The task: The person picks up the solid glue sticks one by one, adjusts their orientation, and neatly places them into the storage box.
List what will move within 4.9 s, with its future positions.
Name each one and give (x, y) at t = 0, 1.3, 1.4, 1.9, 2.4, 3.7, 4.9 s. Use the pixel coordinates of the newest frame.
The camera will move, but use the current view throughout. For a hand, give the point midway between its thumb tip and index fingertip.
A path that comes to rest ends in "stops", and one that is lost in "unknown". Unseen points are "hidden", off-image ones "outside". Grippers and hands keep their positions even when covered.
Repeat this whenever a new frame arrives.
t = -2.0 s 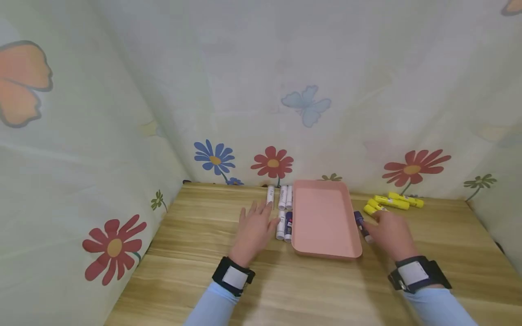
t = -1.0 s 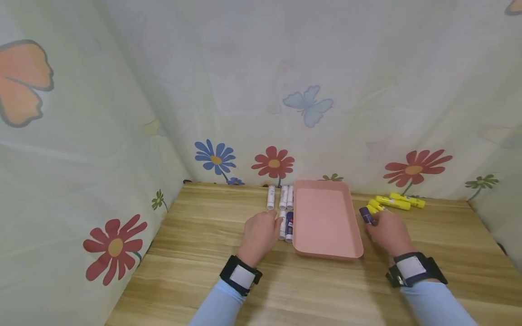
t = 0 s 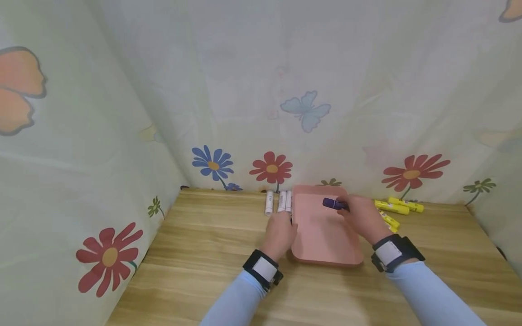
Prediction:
dark blue glue stick: (336, 205) (329, 200) (328, 200) (327, 197) stops
right hand: (338, 206) (328, 197) (328, 196) (328, 194) (327, 193) (388, 194) (397, 198)

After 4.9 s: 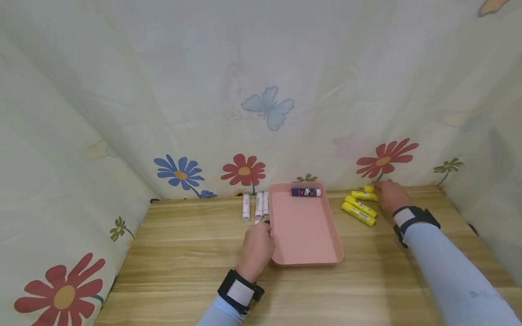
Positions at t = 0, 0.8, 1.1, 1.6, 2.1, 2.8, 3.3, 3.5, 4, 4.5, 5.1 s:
yellow glue stick: (378, 191) (379, 194) (381, 192) (387, 189) (376, 177) (323, 180) (303, 197) (303, 200) (305, 202) (305, 203) (305, 198)
right hand: (373, 187) (374, 193) (376, 192) (382, 189) (368, 179) (319, 180) (298, 196) (297, 200) (301, 203) (303, 202) (303, 195)

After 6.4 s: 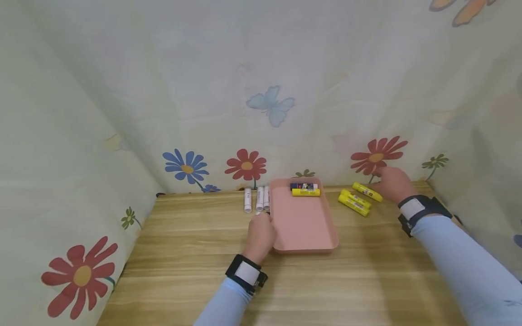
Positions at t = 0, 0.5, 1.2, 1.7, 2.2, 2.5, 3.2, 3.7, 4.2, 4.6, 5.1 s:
yellow glue stick: (368, 192) (368, 192) (364, 190) (364, 189) (367, 191) (372, 194) (355, 179) (327, 181) (302, 189) stops
right hand: (370, 181) (376, 186) (361, 188) (360, 190) (365, 191) (370, 194) (353, 180) (325, 182) (299, 188) (294, 193) (296, 189)

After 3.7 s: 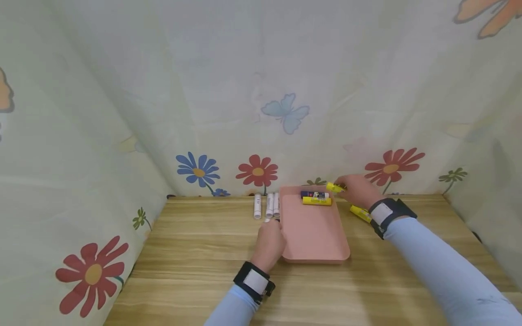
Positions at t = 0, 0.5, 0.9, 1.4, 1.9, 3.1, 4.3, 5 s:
yellow glue stick: (339, 189) (313, 196) (310, 201) (312, 198) (315, 190) (303, 205) (319, 196) (320, 204)
left hand: (284, 231) (284, 229) (283, 229) (283, 228) (283, 227) (309, 212) (323, 192) (320, 201)
right hand: (338, 190) (310, 195) (305, 201) (307, 197) (313, 191) (303, 203) (344, 223) (343, 229)

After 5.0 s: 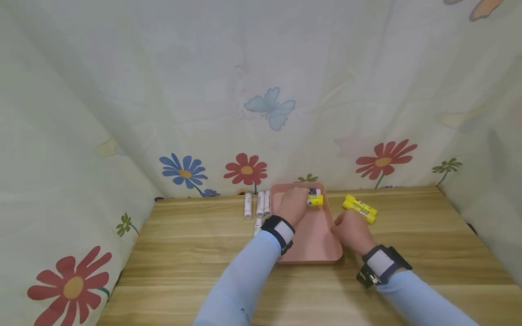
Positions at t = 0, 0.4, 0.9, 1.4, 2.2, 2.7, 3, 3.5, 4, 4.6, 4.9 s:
yellow glue stick: (361, 205) (361, 205) (361, 205) (361, 205) (361, 205) (361, 205) (361, 205) (361, 205) (360, 203) (375, 203) (382, 211)
left hand: (311, 198) (310, 201) (311, 199) (305, 193) (274, 191) (270, 224) (271, 229) (272, 232) stops
right hand: (335, 227) (334, 228) (334, 228) (333, 227) (334, 229) (333, 229) (338, 209) (366, 192) (356, 196) (371, 203) (379, 210)

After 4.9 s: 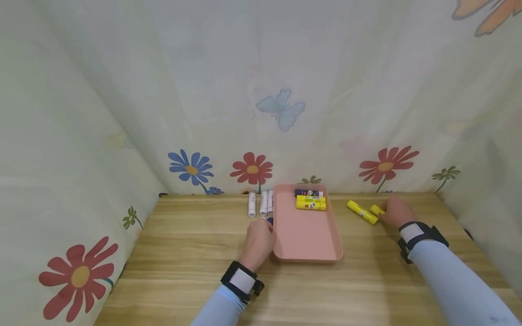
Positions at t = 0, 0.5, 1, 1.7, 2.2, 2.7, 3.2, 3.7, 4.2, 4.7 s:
yellow glue stick: (383, 214) (389, 204) (349, 186) (310, 206) (310, 210) stops
right hand: (380, 213) (382, 203) (343, 186) (306, 203) (305, 210) (308, 209) (307, 209) (308, 209) (311, 209) (317, 200)

